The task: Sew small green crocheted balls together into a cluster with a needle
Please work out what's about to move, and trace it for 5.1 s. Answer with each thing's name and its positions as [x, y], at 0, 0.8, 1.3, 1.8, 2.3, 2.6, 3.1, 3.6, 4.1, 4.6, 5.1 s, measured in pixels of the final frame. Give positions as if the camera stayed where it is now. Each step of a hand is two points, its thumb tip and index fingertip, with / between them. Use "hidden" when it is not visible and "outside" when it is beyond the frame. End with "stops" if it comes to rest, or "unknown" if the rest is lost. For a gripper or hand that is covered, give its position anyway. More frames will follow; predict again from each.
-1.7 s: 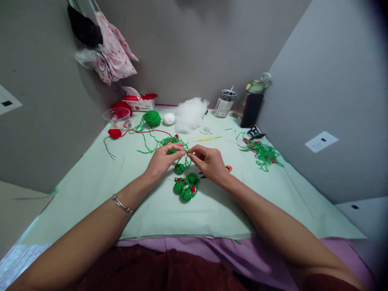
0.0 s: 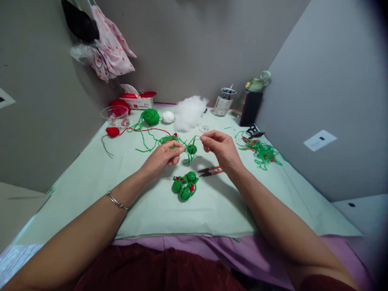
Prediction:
small green crocheted ball: [192, 150] [191, 162] [186, 167] [212, 153] [203, 161] [199, 158] stops
cluster of green crocheted balls: [184, 186] [184, 186] [184, 186] [186, 187] [182, 165] [182, 152] [184, 154] [182, 153] [185, 153] [184, 154] [186, 152]
thin metal sewing needle: [199, 138] [195, 144] [197, 140] [218, 124] [211, 127] [203, 136] [198, 137] [197, 140] [193, 145] [190, 147] [195, 143]
left hand: [186, 148]/[184, 150] [192, 158]/[196, 154] [194, 162]/[193, 162] [188, 182]/[193, 181] [188, 150]/[184, 154] [184, 145]/[184, 143] [185, 145]/[186, 143] [187, 152]/[188, 140] [186, 149]/[188, 140] stops
right hand: [201, 138]/[202, 140] [197, 147]/[203, 148] [202, 142]/[208, 144] [215, 126]/[215, 128] [210, 131]/[210, 134] [204, 136]/[204, 140] [197, 144]/[198, 144] [197, 143]/[198, 142] [193, 145]/[195, 145] [190, 146]/[191, 150] [196, 143]/[197, 145]

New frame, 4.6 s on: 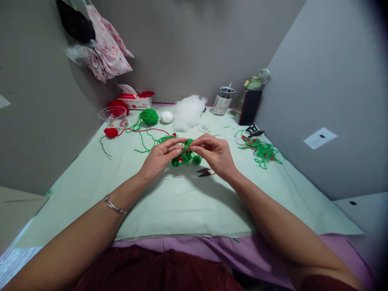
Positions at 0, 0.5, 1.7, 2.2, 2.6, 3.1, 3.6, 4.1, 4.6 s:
right hand: [189, 146]/[190, 150] [194, 143]/[196, 145] [190, 146]/[190, 148] [190, 147]/[189, 150] [191, 148]/[188, 150] [189, 150]/[187, 151] [189, 149]/[187, 151] [189, 149]/[190, 153] [191, 147]/[192, 152]

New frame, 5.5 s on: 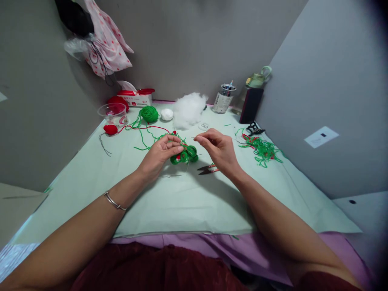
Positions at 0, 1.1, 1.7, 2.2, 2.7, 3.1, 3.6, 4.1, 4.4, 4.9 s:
cluster of green crocheted balls: [182, 154] [187, 176] [180, 150] [180, 152] [180, 151] [180, 157] [183, 150] stops
thin metal sewing needle: [192, 139] hidden [197, 137] [192, 148] [193, 148] [192, 147] [191, 146] hidden hidden hidden
left hand: [187, 147]/[182, 143] [195, 164]/[191, 169] [181, 140]/[186, 143] [175, 134]/[184, 146] [176, 133]/[183, 147] [179, 136]/[185, 143] [179, 140]/[184, 134] [181, 142]/[184, 139] [181, 141]/[184, 136] [179, 140]/[181, 136]
right hand: [195, 138]/[193, 143] [211, 128]/[213, 136] [206, 133]/[206, 131] [197, 144]/[195, 137] [198, 144]/[196, 137] [191, 150]/[190, 146] [194, 142]/[194, 139] [191, 145]/[192, 140] [191, 145]/[192, 146] [193, 146]/[186, 145]

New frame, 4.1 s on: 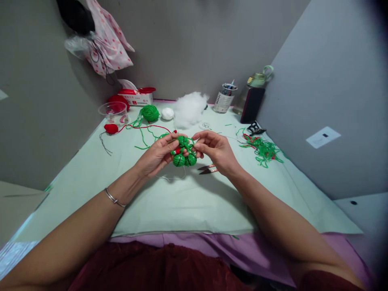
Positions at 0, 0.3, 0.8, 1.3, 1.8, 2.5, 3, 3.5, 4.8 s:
cluster of green crocheted balls: [184, 152] [184, 150] [183, 150] [185, 152] [185, 153] [185, 163] [185, 165] [188, 169] [183, 155]
thin metal sewing needle: hidden hidden hidden hidden hidden hidden hidden [197, 137] [192, 145]
left hand: [182, 141]/[185, 138] [182, 141]/[185, 135] [180, 140]/[182, 135] [184, 142]/[184, 138] [185, 143]/[185, 140] [193, 151]/[191, 154] [193, 150]/[193, 156] [197, 156]/[194, 158] [184, 140]/[189, 142]
right hand: [192, 145]/[193, 140] [192, 144]/[193, 145] [194, 145]/[187, 145] [190, 147]/[192, 147] [189, 148]/[191, 147] [191, 147]/[195, 148] [190, 149]/[194, 151] [198, 136]/[202, 139] [198, 146]/[196, 150]

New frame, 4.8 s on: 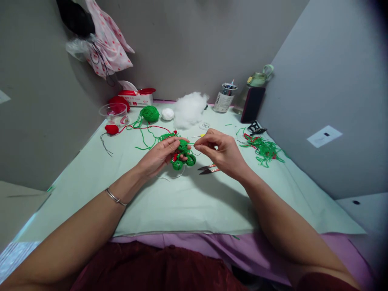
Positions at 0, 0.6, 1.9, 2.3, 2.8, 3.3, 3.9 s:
cluster of green crocheted balls: [183, 155] [184, 154] [187, 153] [184, 158] [183, 163] [184, 164] [187, 166]
left hand: [183, 140]/[189, 142] [184, 142]/[187, 142] [187, 146]/[186, 139] [189, 148]/[188, 145] [192, 151]/[193, 154] [191, 150]/[192, 152] [193, 157]/[195, 156]
right hand: [197, 146]/[196, 150] [197, 148]/[195, 153] [189, 146]/[193, 148] [191, 144]/[190, 146] [194, 140]/[196, 144] [188, 145]/[191, 147] [192, 138]/[195, 141]

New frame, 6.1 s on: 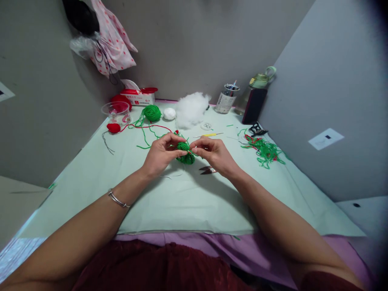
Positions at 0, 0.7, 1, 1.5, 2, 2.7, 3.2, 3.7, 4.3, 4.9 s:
cluster of green crocheted balls: [185, 153] [183, 154] [184, 154] [186, 165] [184, 165] [179, 167] [178, 159] [182, 160] [184, 164] [182, 178]
orange thread snips: [210, 170] [210, 170] [210, 170] [210, 170] [210, 170] [210, 170] [214, 169] [209, 147] [194, 149] [211, 184]
thin metal sewing needle: hidden hidden hidden hidden [217, 133] [212, 138] [205, 151] stops
left hand: [191, 152]/[184, 143] [187, 143]/[182, 142] [188, 145]/[183, 143] [193, 156]/[195, 151] [192, 152]/[192, 151] [189, 151]/[193, 156] [184, 145]/[188, 139] [188, 151]/[191, 135] [192, 157]/[197, 138] [172, 136]/[173, 134]
right hand: [191, 150]/[190, 151] [189, 152]/[194, 148] [188, 151]/[196, 152] [195, 144]/[197, 149] [216, 124]/[221, 128] [211, 131]/[217, 134] [216, 170]/[215, 165] [208, 145]/[201, 151] [193, 148]/[197, 160] [208, 151]/[208, 155]

